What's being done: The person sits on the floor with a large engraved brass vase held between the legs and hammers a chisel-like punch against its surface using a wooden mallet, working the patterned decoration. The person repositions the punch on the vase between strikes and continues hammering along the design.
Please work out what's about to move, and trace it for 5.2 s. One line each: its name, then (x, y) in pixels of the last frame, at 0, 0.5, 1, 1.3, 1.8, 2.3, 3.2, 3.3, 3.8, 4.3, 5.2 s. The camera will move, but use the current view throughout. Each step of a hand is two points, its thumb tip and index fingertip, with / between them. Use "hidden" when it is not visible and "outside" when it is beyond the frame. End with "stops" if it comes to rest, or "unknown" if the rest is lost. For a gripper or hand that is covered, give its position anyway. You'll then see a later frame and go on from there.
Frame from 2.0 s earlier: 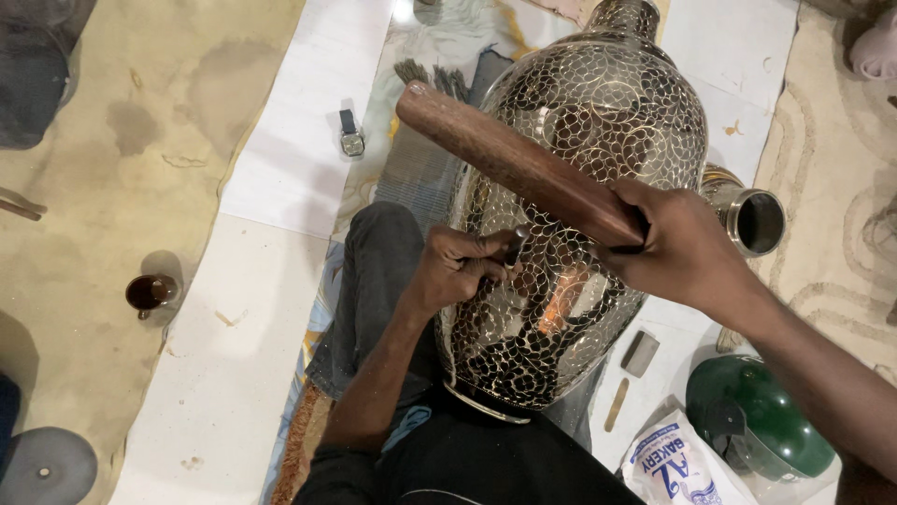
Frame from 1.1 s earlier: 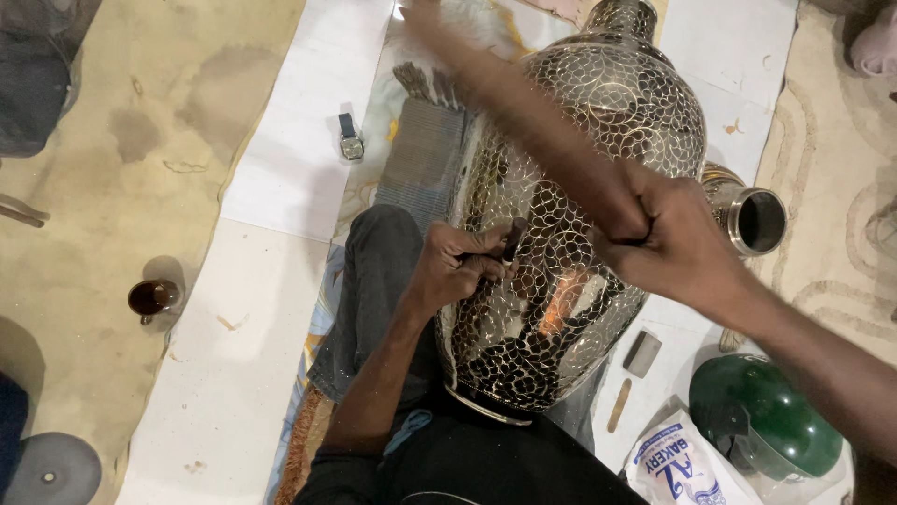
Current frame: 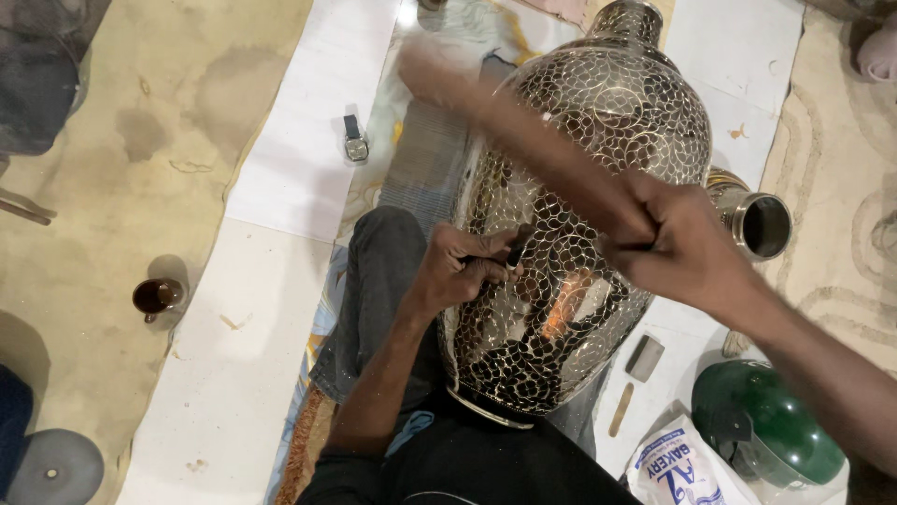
large engraved brass vase: (572, 224) (572, 224) (572, 224) (572, 224) (572, 224) (572, 224) (570, 228) (572, 230) (563, 232) (568, 230) (544, 232)
wooden mallet stick: (530, 146) (529, 163) (720, 326) (588, 396) (580, 437) (588, 418) stops
small dark metal punch: (517, 248) (518, 248) (407, 282) (398, 319) (487, 272) hidden hidden hidden hidden hidden hidden
left hand: (513, 243)/(538, 226) (520, 245)/(546, 234) (433, 269)/(406, 234) (432, 298)/(415, 274) (516, 242)/(519, 230) (573, 134)/(560, 122) (584, 88)/(576, 94) (584, 70)/(575, 74) (579, 51)/(570, 61) (605, 93)/(597, 101) (629, 143)/(621, 145)
right hand: (621, 255)/(630, 244) (626, 275)/(629, 249) (656, 368)/(671, 364) (603, 436)/(611, 423) (621, 487)/(653, 460) (677, 410)/(685, 374) (758, 240)/(718, 203) (750, 241)/(696, 206) (698, 251)/(679, 232) (741, 256)/(703, 210) (714, 254)/(680, 233)

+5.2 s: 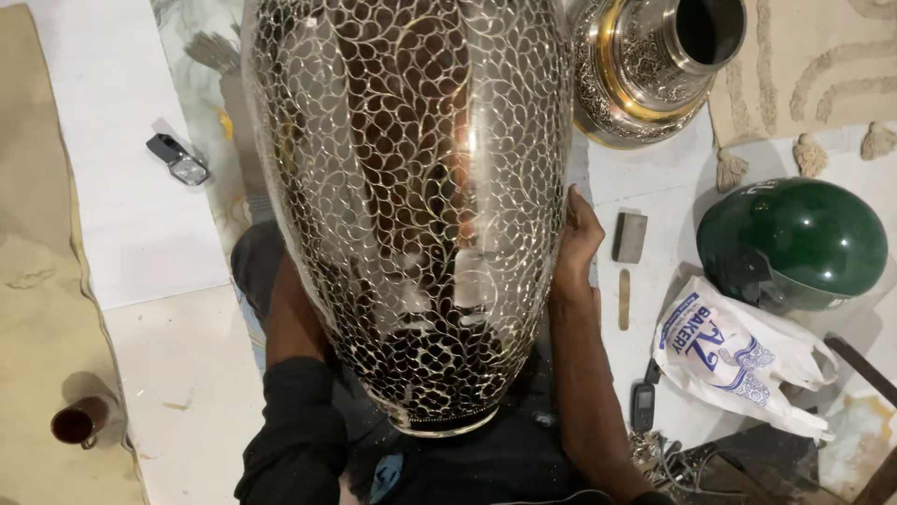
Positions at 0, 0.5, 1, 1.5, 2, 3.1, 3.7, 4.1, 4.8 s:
large engraved brass vase: (416, 175) (415, 179) (412, 175) (427, 220) stops
wooden mallet stick: (593, 322) (593, 322) (593, 322) (593, 322) (604, 333) (516, 308) (550, 309) (541, 318) (690, 309)
small dark metal punch: hidden hidden hidden hidden (346, 450) (591, 405) (597, 407) (592, 413) (584, 423)
left hand: (359, 35)/(389, 33) (385, 15)/(393, 6) outside (303, 233)/(206, 193) (368, 441)/(358, 439) (551, 432)/(592, 403) (559, 433)/(600, 406) (556, 435)/(602, 406) (541, 437)/(587, 416)
right hand: (581, 134)/(528, 122) (601, 122)/(539, 111) (575, 108)/(530, 103) (575, 303)/(603, 258) (623, 389)/(636, 365) (617, 407)/(623, 391) (681, 416)/(690, 405) (683, 427)/(696, 410) (703, 432)/(718, 425)

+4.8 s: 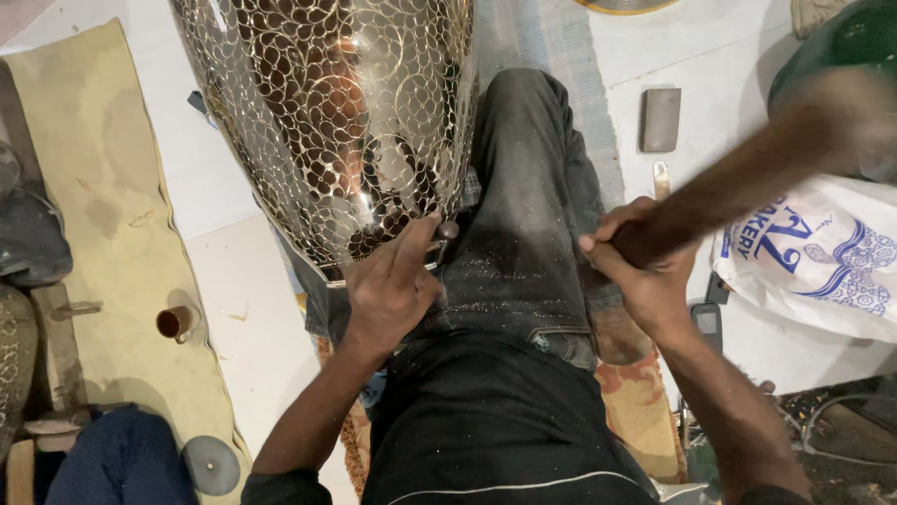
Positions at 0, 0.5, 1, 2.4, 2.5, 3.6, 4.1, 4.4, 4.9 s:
wooden mallet stick: (729, 182) (593, 211) (599, 197) (448, 173) (372, 219) (376, 222) (412, 182) (391, 203) (381, 203)
small dark metal punch: (443, 231) (443, 228) (357, 230) hidden hidden hidden hidden hidden hidden
left hand: (404, 252)/(426, 211) (414, 257)/(425, 216) (374, 241)/(362, 226) (433, 247)/(415, 219) (440, 261)/(441, 235) (432, 244)/(414, 224) (420, 249)/(407, 227) (421, 258)/(428, 260) (402, 249)/(408, 241)
right hand: (591, 234)/(616, 228) (598, 258)/(591, 224) (533, 239)/(548, 245) (530, 247)/(513, 184) (521, 244)/(504, 187) (501, 248)/(499, 197) (512, 242)/(499, 191) (516, 243)/(516, 195) (513, 238)/(505, 197)

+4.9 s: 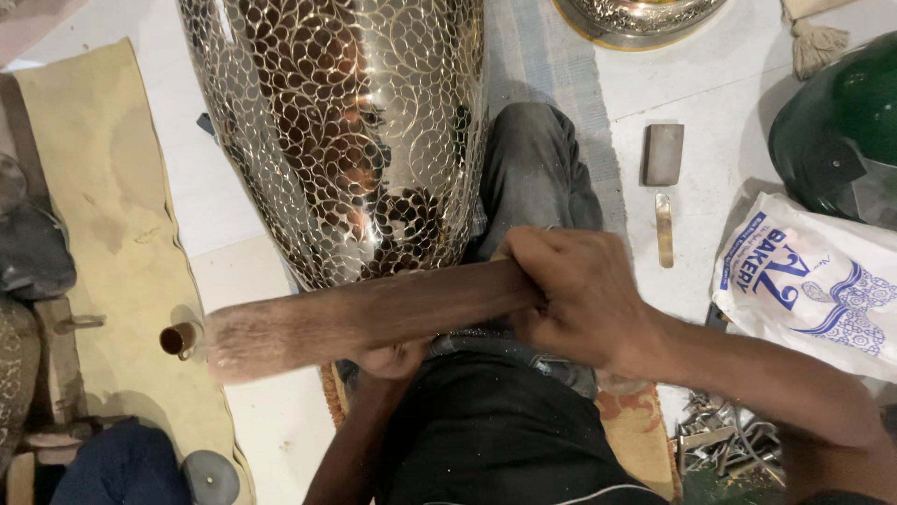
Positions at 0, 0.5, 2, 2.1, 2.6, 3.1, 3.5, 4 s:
wooden mallet stick: (406, 309) (418, 288) (508, 233) (500, 221) (388, 270) (392, 297) (414, 288) (329, 309)
small dark metal punch: hidden hidden (350, 287) (364, 289) (383, 340) (383, 339) (380, 347) hidden
left hand: (413, 301)/(419, 294) (408, 300)/(414, 297) (364, 293)/(342, 290) (381, 291)/(369, 276) (388, 302)/(383, 283) (400, 306)/(402, 295) (377, 306)/(383, 301) (372, 311)/(376, 288)
right hand: (523, 304)/(518, 269) (523, 302)/(523, 267) (523, 308)/(520, 284) (492, 301)/(502, 285) (499, 309)/(484, 257) (488, 318)/(485, 271) (494, 314)/(496, 262) (464, 318)/(460, 270)

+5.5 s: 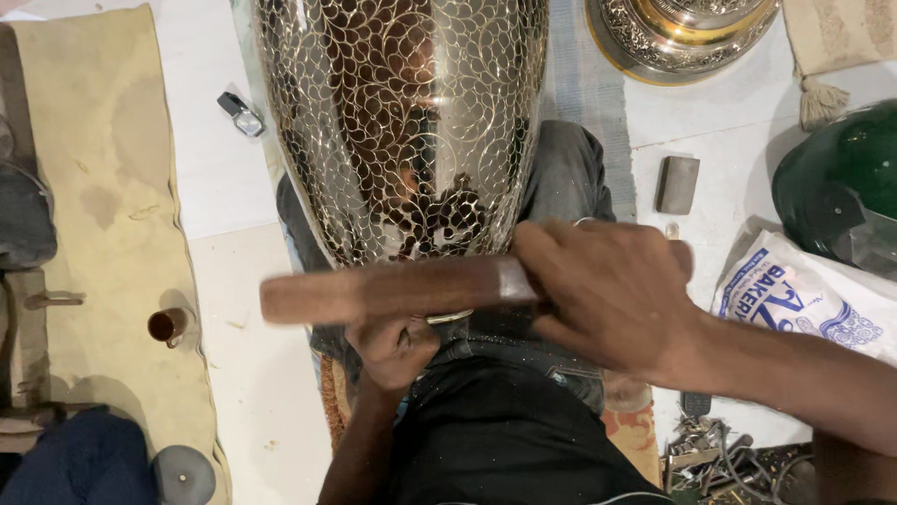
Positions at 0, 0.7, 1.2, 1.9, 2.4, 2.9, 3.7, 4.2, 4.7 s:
wooden mallet stick: (455, 285) (558, 252) (516, 255) (558, 341) (499, 349) (492, 313) (471, 332) (514, 279) (485, 285)
small dark metal punch: (404, 335) (442, 266) (457, 309) (455, 280) (442, 283) (442, 281) (456, 275) hidden hidden
left hand: (423, 311)/(427, 302) (456, 258)/(446, 237) (468, 287)/(449, 280) (464, 275)/(436, 256) (480, 294)/(465, 261) (468, 287)/(444, 256) (482, 286)/(464, 260) (499, 289)/(476, 260) (493, 285)/(484, 261)
right hand: (540, 309)/(543, 266) (528, 325)/(532, 301) (629, 282)/(618, 223) (626, 296)/(643, 249) (596, 312)/(610, 263) (602, 291)/(613, 257) (591, 300)/(606, 255) (578, 277)/(601, 249) (587, 251)/(611, 229)

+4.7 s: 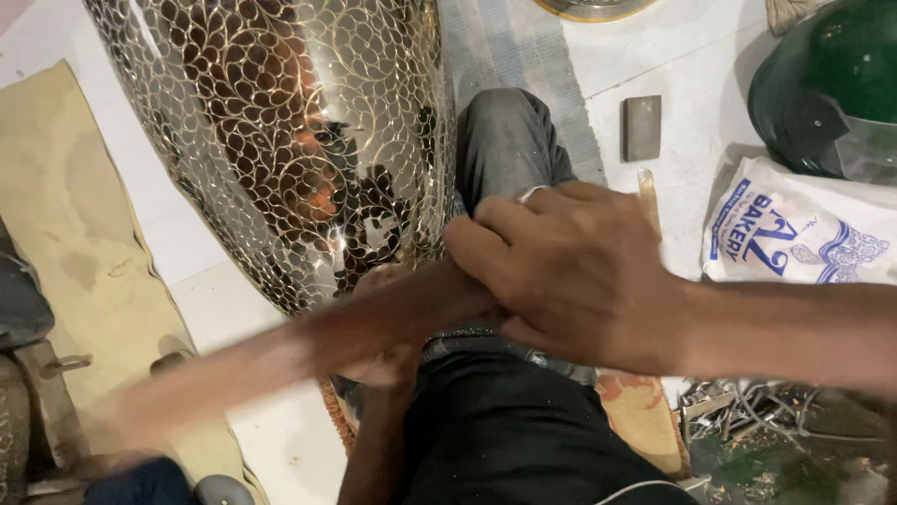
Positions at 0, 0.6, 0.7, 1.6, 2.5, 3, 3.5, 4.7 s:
wooden mallet stick: (343, 337) (306, 349) (371, 316) (393, 297) (370, 316) (304, 355) (348, 298) (424, 280)
left hand: (419, 299)/(404, 276) (409, 303)/(398, 278) (409, 304)/(400, 279) (409, 305)/(396, 279) (419, 320)/(416, 290) (409, 324)/(406, 302) (401, 320)/(396, 304) (383, 315)/(402, 281)
right hand: (466, 268)/(474, 246) (486, 310)/(484, 267) (498, 305)/(494, 257) (508, 302)/(501, 268) (496, 303)/(498, 275) (519, 310)/(515, 273) (532, 297)/(529, 271) (547, 319)/(547, 277)

